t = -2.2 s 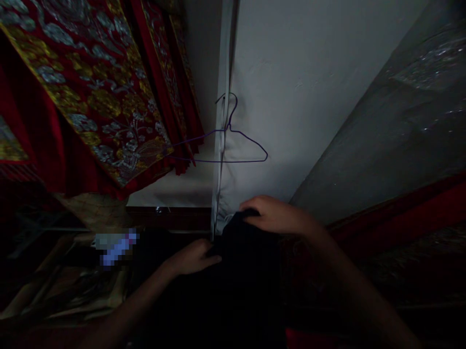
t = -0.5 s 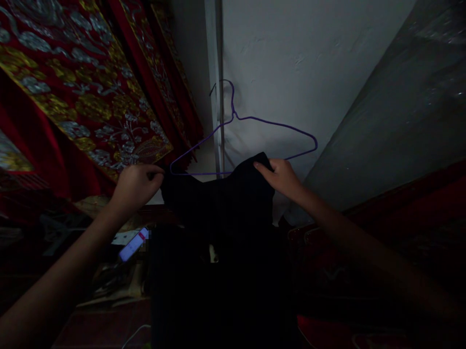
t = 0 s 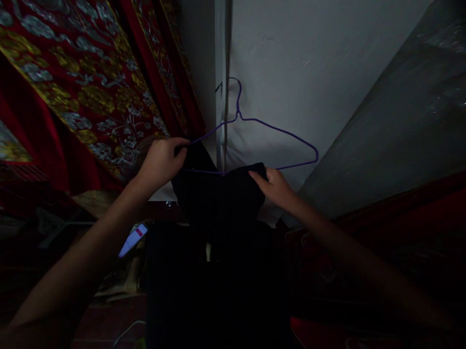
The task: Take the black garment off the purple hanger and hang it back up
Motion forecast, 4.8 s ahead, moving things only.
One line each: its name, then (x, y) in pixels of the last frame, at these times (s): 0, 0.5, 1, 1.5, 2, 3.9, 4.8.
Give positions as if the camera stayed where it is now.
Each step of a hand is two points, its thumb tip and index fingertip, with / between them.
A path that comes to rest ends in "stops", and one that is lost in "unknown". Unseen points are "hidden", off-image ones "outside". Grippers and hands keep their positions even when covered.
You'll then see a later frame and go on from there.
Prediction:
black garment: (222, 211) (225, 216) (237, 201) (243, 200) (231, 197) (225, 194) (223, 200)
purple wire hanger: (240, 145) (240, 145) (240, 137) (232, 139) (225, 139) hidden (216, 136)
left hand: (184, 149)/(191, 143) (181, 151)/(191, 142) (197, 146)/(202, 144) (194, 133)/(199, 136) (177, 140)/(179, 143) (213, 199)/(218, 186) (212, 218)/(213, 217)
right hand: (249, 173)/(251, 182) (253, 172)/(259, 181) (309, 150)/(317, 123) unknown

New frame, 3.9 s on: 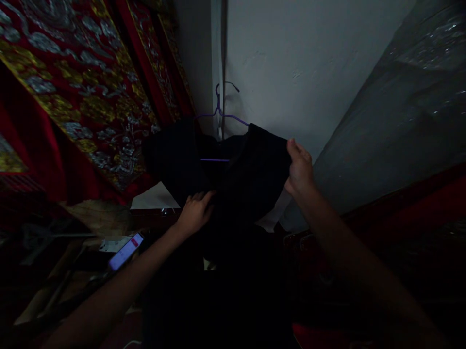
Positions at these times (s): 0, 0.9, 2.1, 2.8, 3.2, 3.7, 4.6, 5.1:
black garment: (224, 199) (223, 205) (222, 207) (222, 206) (212, 200) (215, 201) (206, 203) (225, 216)
left hand: (212, 204)/(217, 192) (212, 223)/(213, 223) (227, 236)/(227, 235) (227, 233)/(227, 234) (224, 235)/(225, 236) (221, 164)/(223, 161) (141, 164)/(142, 170) (198, 206)/(199, 207)

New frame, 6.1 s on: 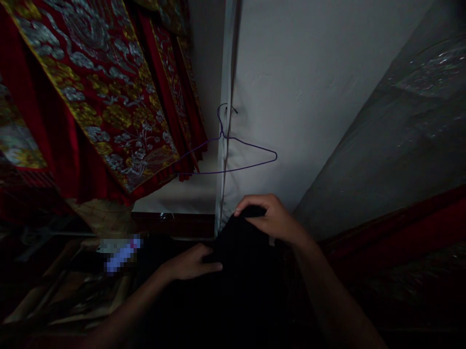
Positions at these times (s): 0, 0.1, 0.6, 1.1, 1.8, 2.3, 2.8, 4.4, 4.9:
black garment: (240, 254) (236, 247) (212, 234) (211, 222) (221, 206) (228, 205) (220, 202) (204, 230) (207, 206)
purple wire hanger: (224, 154) (224, 154) (224, 154) (229, 158) (226, 151) (221, 154) (219, 151) (220, 180) (219, 152)
right hand: (241, 216)/(235, 216) (242, 200)/(236, 197) (241, 185)/(230, 172) (242, 183)/(240, 184) (262, 155)/(262, 150) unknown

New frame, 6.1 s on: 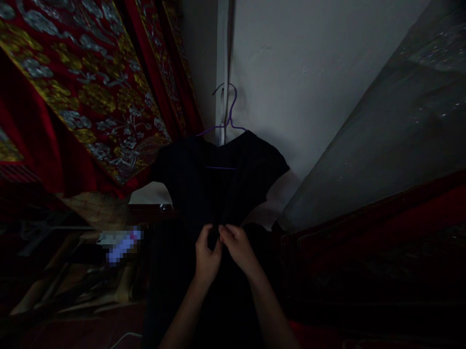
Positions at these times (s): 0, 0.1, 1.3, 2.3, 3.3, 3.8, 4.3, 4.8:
black garment: (217, 204) (219, 204) (218, 204) (219, 204) (223, 199) (221, 202) (218, 196) (230, 199)
left hand: (218, 235)/(215, 225) (221, 235)/(223, 230) (219, 234)/(221, 232) (222, 232)/(223, 228) (219, 195)/(223, 186) (218, 148)/(221, 151) (172, 184)/(173, 188) (208, 209)/(207, 211)
right hand: (218, 225)/(223, 239) (220, 223)/(223, 239) (216, 230)/(222, 236) (226, 230)/(226, 236) (230, 153)/(229, 161) (222, 166)/(224, 172) (220, 209)/(223, 215) (237, 214)/(238, 222)

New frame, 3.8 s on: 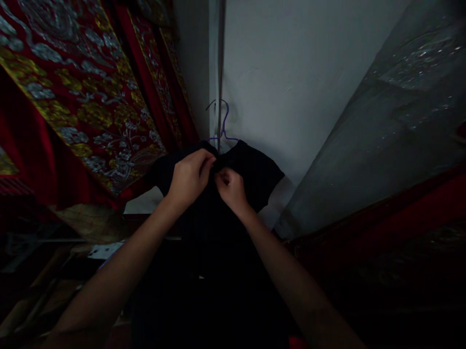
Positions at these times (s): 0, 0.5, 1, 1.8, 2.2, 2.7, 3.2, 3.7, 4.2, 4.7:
black garment: (215, 211) (212, 205) (224, 208) (220, 243) (236, 258) (215, 231) (209, 229) (217, 212) (225, 216) (232, 211)
purple wire hanger: (221, 148) (221, 148) (221, 148) (221, 148) (221, 148) (221, 148) (230, 155) (237, 157) (233, 155) (230, 153)
left hand: (211, 159)/(214, 162) (167, 194)/(169, 198) (203, 218)/(203, 220) (212, 222)/(218, 235) (222, 254)/(227, 247) (195, 232)/(186, 238) (180, 219)/(176, 218) (186, 175)/(181, 175) (193, 159)/(200, 158) (188, 157)/(196, 156)
right hand: (216, 176)/(218, 182) (214, 219)/(217, 225) (231, 223)/(232, 232) (205, 246)/(205, 230) (230, 230)/(231, 227) (221, 172)/(222, 163) (234, 182)/(233, 180) (240, 186)/(239, 187) (266, 187)/(270, 158) (287, 176)/(295, 145)

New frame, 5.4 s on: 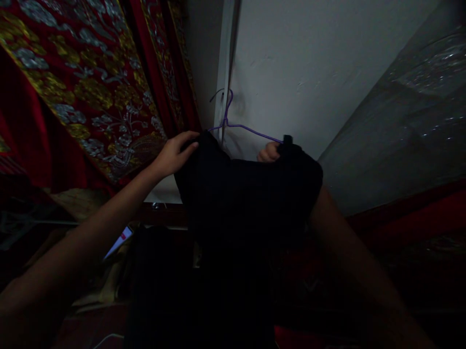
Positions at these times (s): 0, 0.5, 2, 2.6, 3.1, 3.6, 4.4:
black garment: (240, 206) (225, 201) (199, 194) (212, 203) (216, 202) (215, 207) (204, 203)
purple wire hanger: (232, 144) (223, 144) (192, 132) (214, 144) stops
left hand: (199, 144)/(202, 137) (184, 140)/(185, 145) (167, 152)/(168, 142) (205, 211)/(199, 214) (216, 228)/(216, 220) (216, 231)/(216, 226) (217, 230)/(215, 222)
right hand: (275, 140)/(270, 164) (281, 154)/(267, 163) (264, 130)/(261, 135) (281, 169)/(282, 165) (216, 221)/(220, 223) (220, 222)/(217, 233) (226, 154)/(228, 160)

